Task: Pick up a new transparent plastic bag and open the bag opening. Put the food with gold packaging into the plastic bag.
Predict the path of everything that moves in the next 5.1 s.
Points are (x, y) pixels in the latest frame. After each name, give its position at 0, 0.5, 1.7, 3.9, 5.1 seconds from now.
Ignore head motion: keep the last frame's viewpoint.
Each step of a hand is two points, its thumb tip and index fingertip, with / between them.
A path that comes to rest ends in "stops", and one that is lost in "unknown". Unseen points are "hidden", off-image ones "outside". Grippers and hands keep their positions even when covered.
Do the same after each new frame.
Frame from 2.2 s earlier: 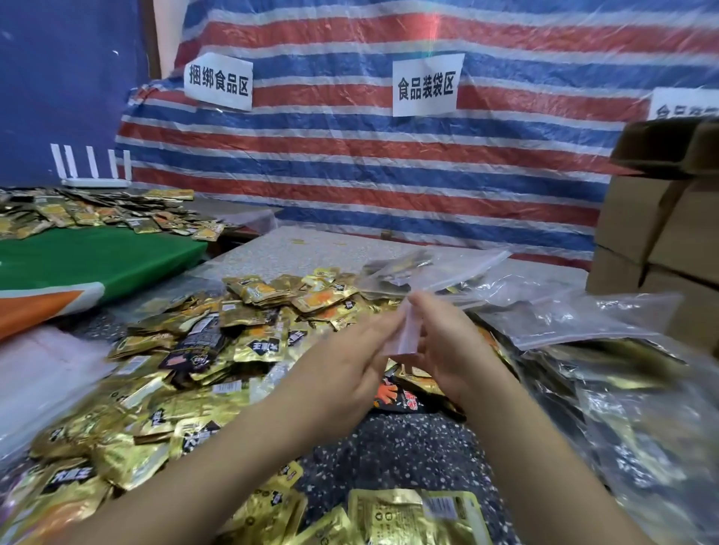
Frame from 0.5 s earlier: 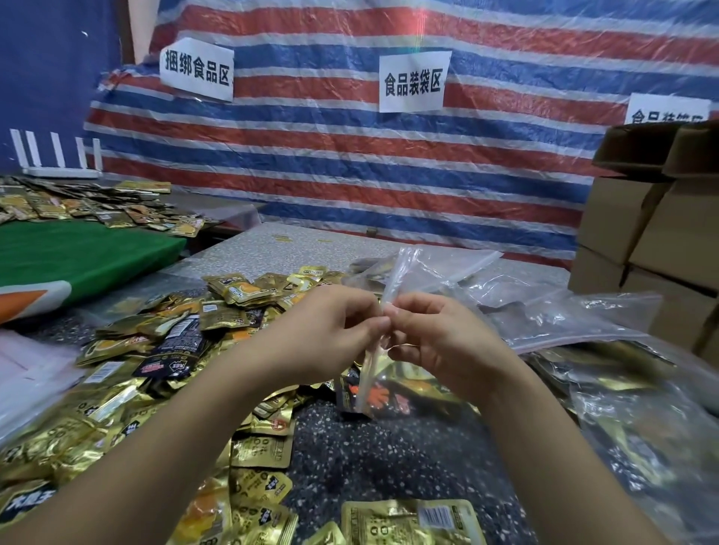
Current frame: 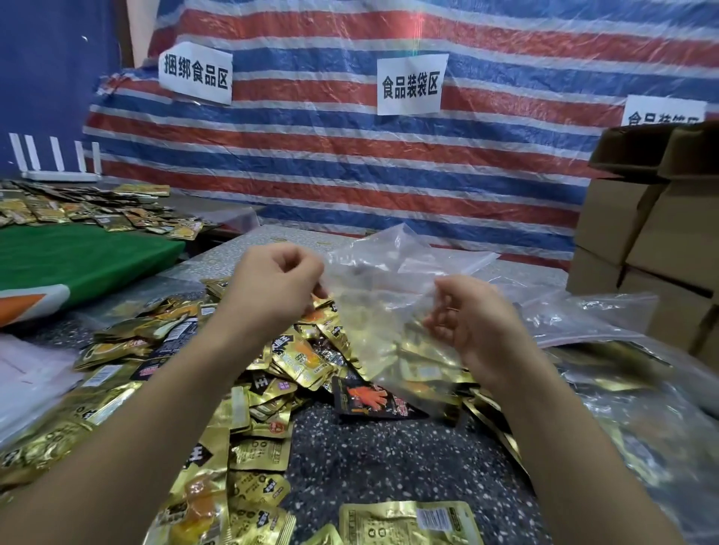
transparent zip bag: (388, 315) (432, 347) (322, 362) (346, 329) (345, 350)
left hand: (315, 263)/(324, 288) (456, 354)/(414, 321) (274, 191)/(238, 266) (301, 210)/(267, 280) (301, 197)/(283, 275)
right hand: (426, 281)/(432, 298) (433, 292)/(429, 314) (389, 358)/(381, 363) (353, 321)/(353, 321) (383, 303)/(357, 284)

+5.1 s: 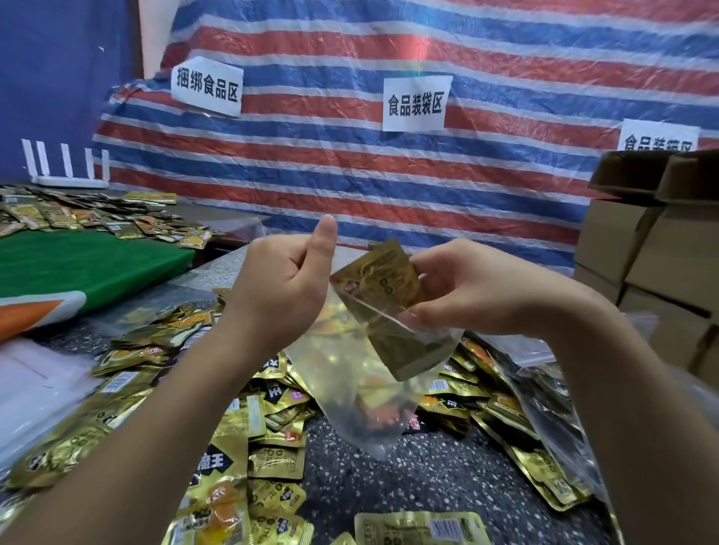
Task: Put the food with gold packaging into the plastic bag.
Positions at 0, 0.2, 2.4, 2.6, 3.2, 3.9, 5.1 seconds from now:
transparent zip bag: (368, 362) (370, 363) (352, 385) (355, 387) (354, 392) (358, 396) (391, 356)
bunch of gold snack packets: (391, 309) (389, 313) (318, 465) (317, 469) (319, 472) (321, 471) (361, 418)
bunch of gold snack packets: hidden hidden hidden (415, 254) (419, 245) (402, 313) (372, 399)
left hand: (333, 219)/(309, 289) (338, 223)/(312, 292) (339, 228)/(304, 296) (344, 231)/(309, 298) (333, 223)/(301, 296) (346, 233)/(318, 298) (366, 262)/(360, 231)
right hand: (403, 319)/(378, 299) (391, 312)/(381, 307) (367, 313)/(370, 314) (412, 241)/(404, 246) (412, 259)/(406, 225) (404, 328)/(378, 288) (409, 320)/(403, 262)

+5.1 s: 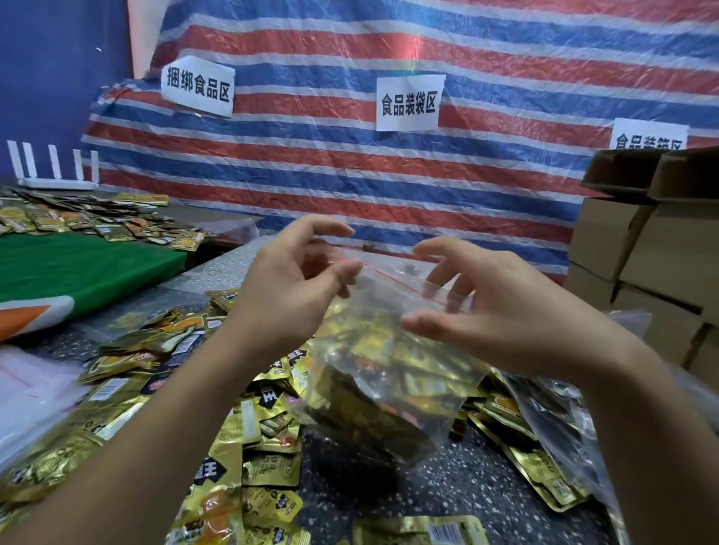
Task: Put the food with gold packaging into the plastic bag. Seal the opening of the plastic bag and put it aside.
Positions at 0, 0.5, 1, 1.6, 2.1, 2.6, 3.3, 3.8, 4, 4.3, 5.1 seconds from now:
transparent zip bag: (388, 360) (393, 372) (385, 378) (386, 377) (387, 377) (390, 377) (384, 382) (371, 376) (377, 377) (367, 366) (358, 350)
bunch of gold snack packets: (357, 425) (371, 452) (353, 449) (339, 444) (340, 446) (344, 445) (345, 449) (344, 453) (343, 453) (325, 445) (305, 431)
bunch of gold snack packets: (368, 405) (382, 426) (364, 424) (349, 421) (351, 423) (355, 423) (356, 429) (359, 427) (358, 430) (342, 422) (325, 406)
left hand: (361, 263)/(354, 231) (357, 254)/(365, 262) (374, 247)/(380, 256) (375, 251)/(389, 265) (377, 255)/(387, 271) (378, 253)/(389, 270) (377, 255)/(385, 274) (368, 253)/(383, 271) (375, 258)/(385, 280) (342, 238)/(349, 264) (341, 226)/(350, 256)
right hand: (406, 323)/(398, 262) (434, 275)/(450, 294) (388, 263)/(389, 279) (383, 256)/(385, 269) (380, 261)/(386, 277) (382, 257)/(383, 276) (380, 261)/(385, 282) (383, 271)/(396, 295) (407, 286)/(419, 306) (435, 302)/(448, 324) (457, 308)/(473, 354)

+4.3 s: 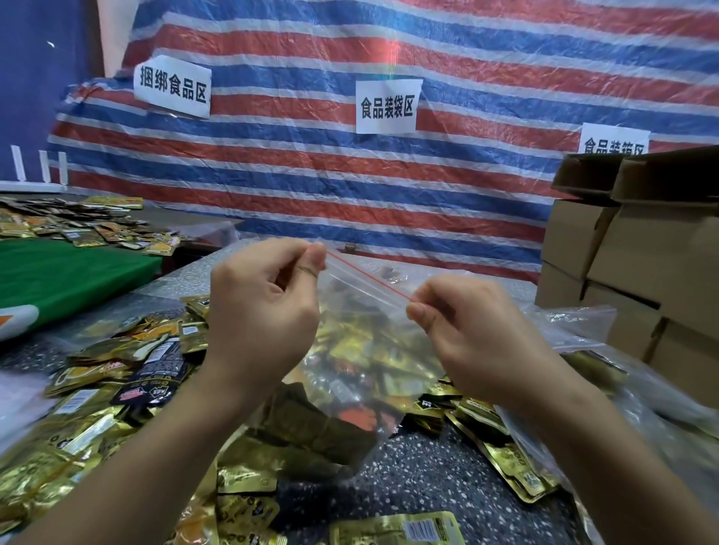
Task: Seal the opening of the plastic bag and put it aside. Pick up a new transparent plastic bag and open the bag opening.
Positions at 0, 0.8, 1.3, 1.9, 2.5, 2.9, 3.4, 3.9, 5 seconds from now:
transparent zip bag: (337, 369) (328, 353) (308, 411) (387, 296) (396, 298) stops
bunch of gold snack packets: (298, 447) (277, 434) (285, 455) (352, 289) stops
bunch of gold snack packets: (311, 424) (292, 410) (300, 434) (359, 285) stops
left hand: (314, 244)/(322, 269) (313, 232)/(322, 262) (364, 280)/(349, 315) (314, 247)/(317, 259) (316, 254)/(310, 301) (347, 289)/(346, 314) (188, 315)/(174, 342) (14, 418)/outside (144, 309)/(144, 310)
right hand: (407, 304)/(419, 325) (425, 309)/(443, 353) (322, 382)/(330, 377) (408, 304)/(409, 309) (441, 284)/(437, 292) (400, 306)/(396, 342) (371, 318)/(362, 364) (362, 339)/(355, 358) (339, 347)/(332, 378)

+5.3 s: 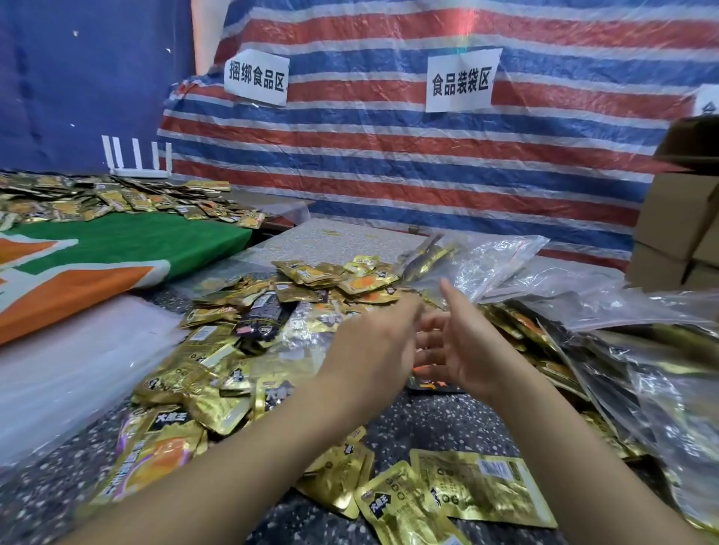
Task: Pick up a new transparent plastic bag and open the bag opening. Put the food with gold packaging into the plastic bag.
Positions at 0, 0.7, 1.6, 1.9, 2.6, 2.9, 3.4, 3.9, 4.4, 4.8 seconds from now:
transparent zip bag: (298, 354) (438, 360) (463, 345) (456, 338) (474, 306) (504, 349) (451, 327) (386, 326) (386, 296) (392, 334)
left hand: (411, 322)/(417, 318) (458, 289)/(447, 304) (466, 314)/(427, 321) (471, 328)/(442, 338) (430, 260)/(410, 284) (526, 344)/(496, 310) (442, 237)/(411, 267) (378, 182)/(345, 248) (371, 181)/(337, 245) (393, 193)/(354, 251)
right hand: (433, 282)/(400, 333) (447, 294)/(442, 302) (444, 309)/(437, 319) (450, 317)/(453, 332) (503, 274)/(507, 292) (497, 280)/(496, 303) (528, 237)/(505, 278) (429, 305)/(427, 318) (357, 334)/(369, 335) (456, 248)/(450, 251)

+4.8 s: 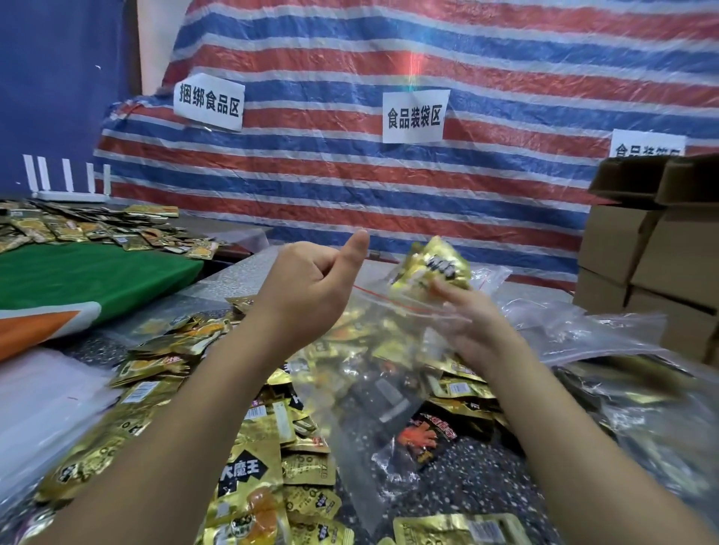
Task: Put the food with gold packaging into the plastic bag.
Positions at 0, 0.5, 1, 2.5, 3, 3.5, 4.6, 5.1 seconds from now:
transparent zip bag: (371, 393) (398, 398) (393, 414) (419, 381) (380, 340) (385, 330) (385, 351) (390, 357)
bunch of gold snack packets: (429, 281) (477, 252) (438, 307) (408, 426) (350, 401) (351, 396) (351, 409) (360, 419)
bunch of gold snack packets: hidden hidden hidden hidden (466, 400) (449, 393) (508, 251) (498, 238)
left hand: (367, 234)/(324, 298) (397, 262)/(342, 318) (385, 248)/(351, 306) (404, 289)/(409, 308) (362, 228)/(376, 254) (361, 229)/(370, 253) (382, 251)/(384, 271) (397, 264)/(399, 280)
right hand: (427, 284)/(420, 285) (502, 244)/(483, 230) (445, 316)/(434, 284) (463, 290)/(431, 290) (461, 311)/(443, 323) (454, 425)/(460, 401) (501, 261)/(487, 250) (499, 247)/(480, 228)

